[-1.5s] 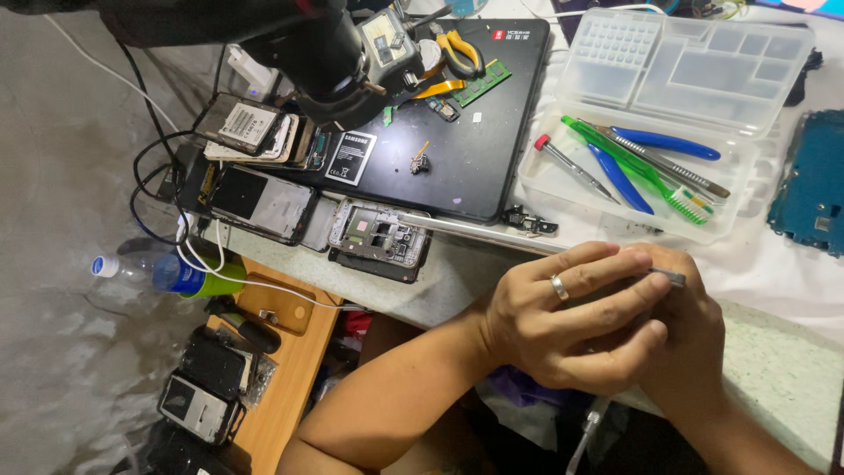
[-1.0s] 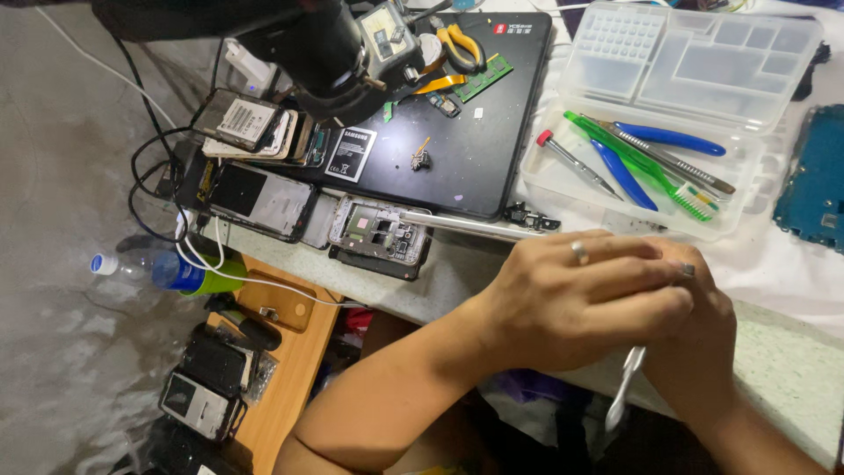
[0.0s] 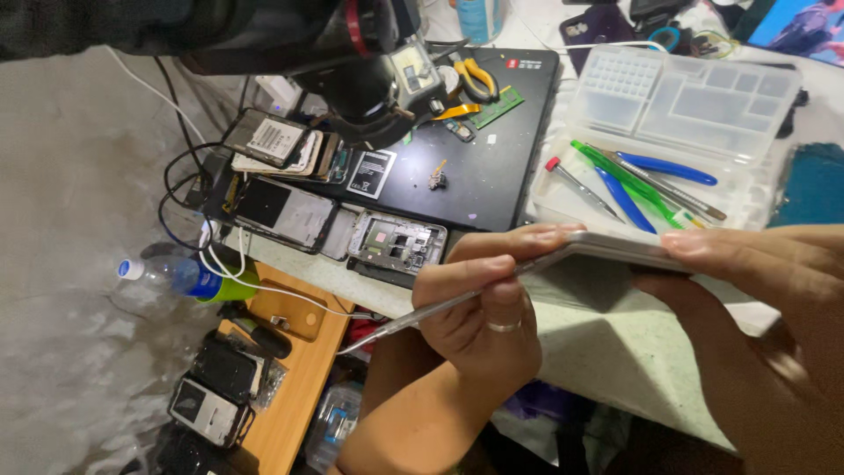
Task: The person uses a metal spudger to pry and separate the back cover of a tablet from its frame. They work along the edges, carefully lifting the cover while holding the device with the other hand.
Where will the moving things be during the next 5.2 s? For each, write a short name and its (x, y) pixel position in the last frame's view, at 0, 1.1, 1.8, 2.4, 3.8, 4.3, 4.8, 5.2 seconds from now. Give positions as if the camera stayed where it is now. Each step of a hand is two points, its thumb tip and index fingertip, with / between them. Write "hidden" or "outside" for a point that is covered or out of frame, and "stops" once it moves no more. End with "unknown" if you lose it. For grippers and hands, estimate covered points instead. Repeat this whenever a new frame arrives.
silver tablet: (620, 261) (593, 280) (596, 284) (595, 291) (669, 296) (679, 307) (695, 311) (683, 317)
metal spudger: (448, 303) (457, 366) (459, 404) (506, 395) hidden (574, 439) (590, 330) (560, 423)
left hand: (505, 289)/(497, 257) (538, 345)/(517, 313) (536, 337)/(526, 325) (523, 333)/(541, 321) (631, 351)/(645, 363) (647, 371)/(648, 346) (632, 316)/(652, 304) (637, 358)/(661, 344)
right hand: (648, 282)/(703, 254) (628, 306)/(642, 291) (623, 316)/(630, 296) (619, 316)/(622, 301) (705, 307)/(669, 282) (746, 303)/(671, 296) (728, 299)/(691, 289) (740, 318)/(712, 326)

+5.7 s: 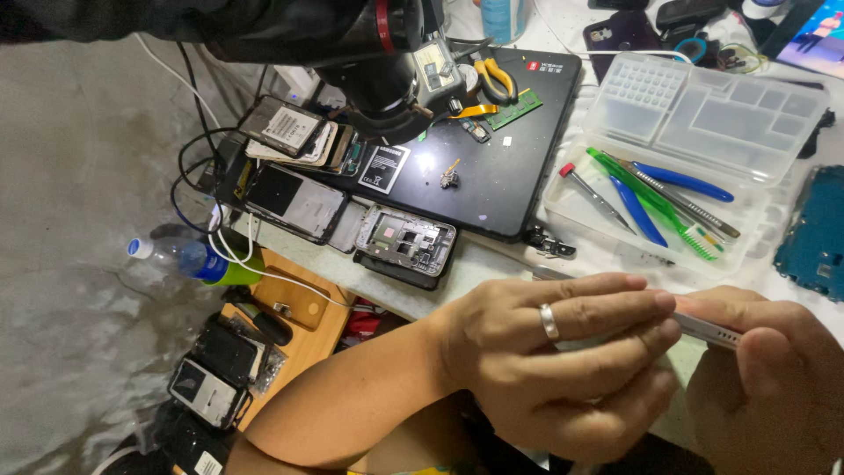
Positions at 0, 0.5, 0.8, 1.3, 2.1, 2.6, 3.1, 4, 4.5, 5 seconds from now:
silver tablet: (688, 323) (696, 337) (767, 364) (711, 332) (702, 334) (743, 348) (689, 358) (688, 255) (641, 242) (608, 248)
metal spudger: hidden hidden hidden hidden (572, 435) (651, 464) (765, 282) (691, 164) (589, 232) (622, 104)
left hand: (639, 386)/(657, 377) (672, 404)/(700, 370) (666, 359)/(775, 342) (680, 451)/(665, 417) (679, 395)/(696, 376) (690, 413)/(727, 386) (677, 356)/(733, 310) (692, 237)/(686, 209) (601, 259)/(627, 245) (632, 202)/(621, 185)
right hand: (723, 329)/(712, 326) (747, 346)/(701, 328) (751, 334)/(696, 317) (763, 337)/(679, 322) (797, 330)/(692, 315) (771, 314)/(669, 312) (742, 311)/(699, 290) (588, 293)/(711, 259) (566, 284)/(672, 247) (512, 289)/(643, 241)

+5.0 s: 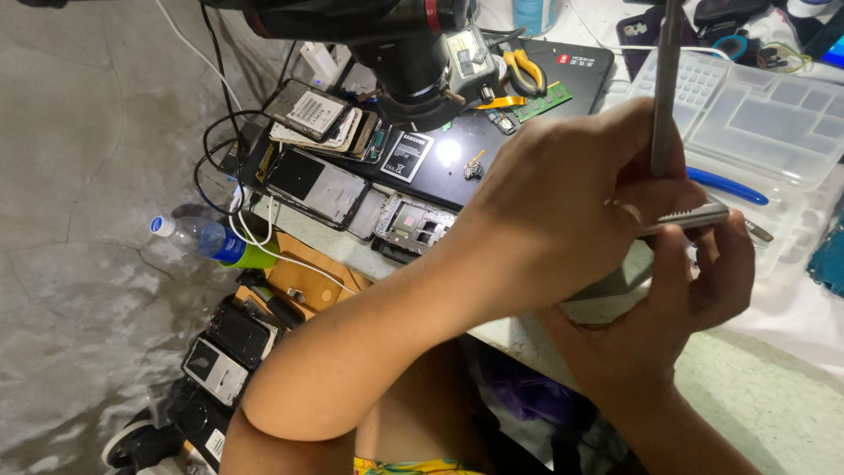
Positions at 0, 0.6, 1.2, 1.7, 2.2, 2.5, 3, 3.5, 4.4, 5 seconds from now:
silver tablet: (640, 244) (621, 256) (606, 275) (628, 283) (671, 246) (667, 251) (660, 258) (641, 277) (652, 266) (643, 267)
metal spudger: (666, 92) (489, 155) (666, 238) (756, 161) (565, 355) (554, 371) (540, 349) (444, 409) (504, 381) (480, 401)
left hand: (671, 195)/(659, 178) (547, 176)/(569, 158) (645, 256)/(672, 200) (705, 189)/(704, 172) (559, 344)/(565, 318) (552, 350)/(557, 317) (545, 352)/(547, 320) (509, 351)/(505, 339) (530, 369)/(531, 346) (531, 342)/(530, 332)
right hand: (534, 283)/(679, 237) (530, 287)/(633, 248) (593, 300)/(730, 215) (659, 253)/(736, 186) (683, 242)/(767, 176) (697, 245)/(752, 181) (697, 243)/(704, 206) (721, 258)/(715, 251) (720, 273)/(713, 266) (703, 280)/(705, 273)

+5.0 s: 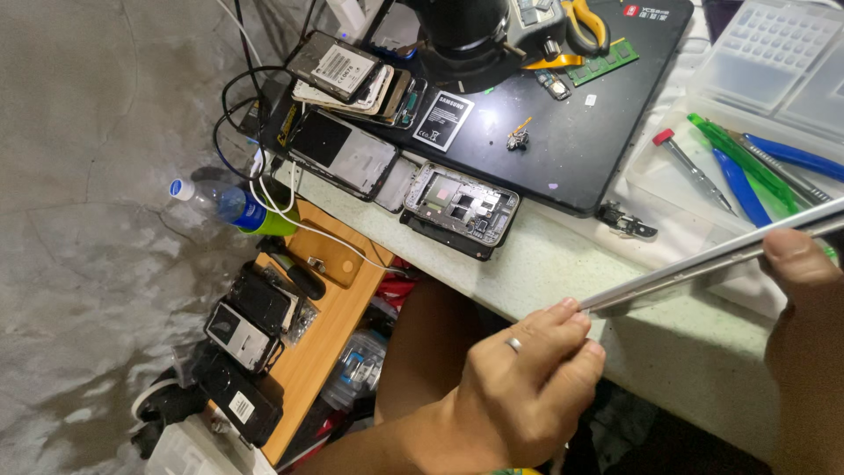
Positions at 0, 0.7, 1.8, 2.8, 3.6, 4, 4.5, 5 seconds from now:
silver tablet: (728, 259) (711, 282) (714, 285) (706, 289) (747, 310) (765, 318) (762, 306) (612, 276)
metal spudger: (533, 403) (500, 424) (532, 429) (490, 378) (513, 405) (535, 424) (534, 413) (433, 287)
left hand: (597, 342)/(600, 333) (558, 360)/(565, 358) (577, 375)/(575, 362) (560, 338)/(546, 343) (608, 373)/(617, 302) (643, 391)/(665, 323) (629, 358)/(636, 312) (461, 238)/(486, 232)
right hand: (785, 273)/(785, 265) (783, 284)/(804, 254) (767, 300)/(815, 260) (747, 319)/(821, 267) (655, 342)/(725, 276) (611, 364)/(729, 333) (595, 349)/(735, 338) (607, 309)/(694, 220)

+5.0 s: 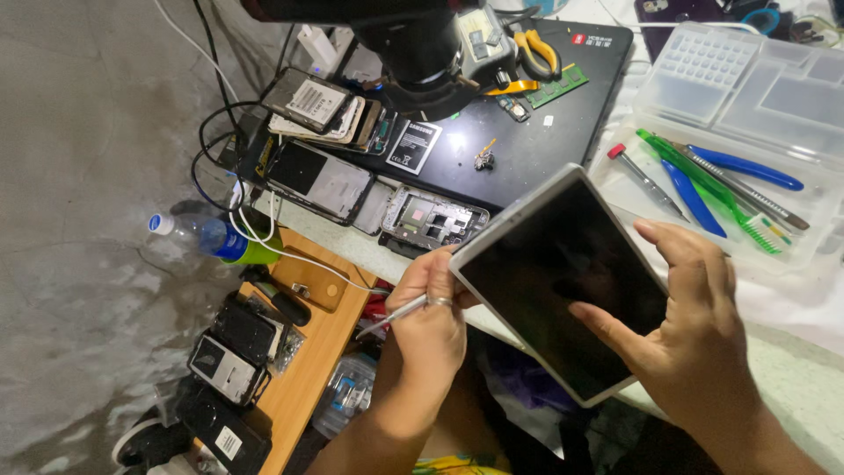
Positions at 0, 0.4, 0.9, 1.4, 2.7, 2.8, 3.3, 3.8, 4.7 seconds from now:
silver tablet: (580, 284) (614, 268) (639, 286) (646, 305) (628, 300) (624, 302) (625, 297) (624, 303) (636, 300)
metal spudger: (415, 305) (465, 312) (463, 310) (443, 323) (450, 280) (453, 297) (477, 278) (479, 204) (489, 201)
left hand: (440, 257)/(463, 250) (484, 272)/(502, 263) (508, 286)/(512, 270) (492, 278)/(492, 269) (494, 268)/(491, 258) (508, 268)/(501, 259) (528, 251)/(527, 237) (526, 223)/(522, 211) (544, 218)/(544, 203)
right hand: (579, 315)/(647, 227) (581, 341)/(647, 227) (611, 333)/(627, 273) (633, 349)/(650, 310) (608, 348)/(598, 300) (605, 349)/(601, 307) (607, 354)/(603, 307) (613, 370)/(615, 316) (617, 368)/(630, 325)

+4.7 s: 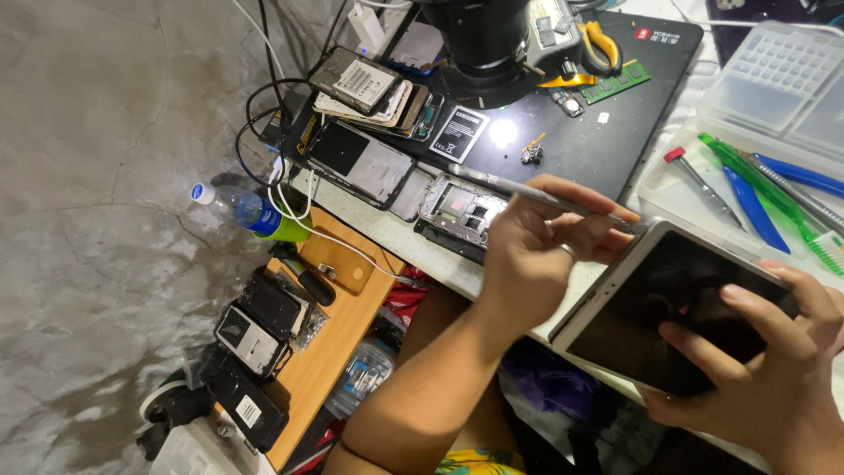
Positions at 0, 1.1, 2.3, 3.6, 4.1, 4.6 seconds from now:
silver tablet: (686, 311) (689, 305) (676, 315) (674, 312) (663, 326) (674, 326)
metal spudger: (541, 197) (486, 239) (512, 307) (530, 301) (515, 229) (503, 320)
left hand: (597, 218)/(601, 203) (538, 238)/(533, 228) (588, 277)/(559, 267) (611, 270)/(589, 267) (575, 238)/(567, 244) (588, 292)/(559, 277)
right hand: (652, 378)/(673, 336) (641, 333)/(628, 300) (619, 368)/(646, 336) (619, 362)/(639, 340) (619, 382)/(641, 347) (615, 378)/(633, 352)

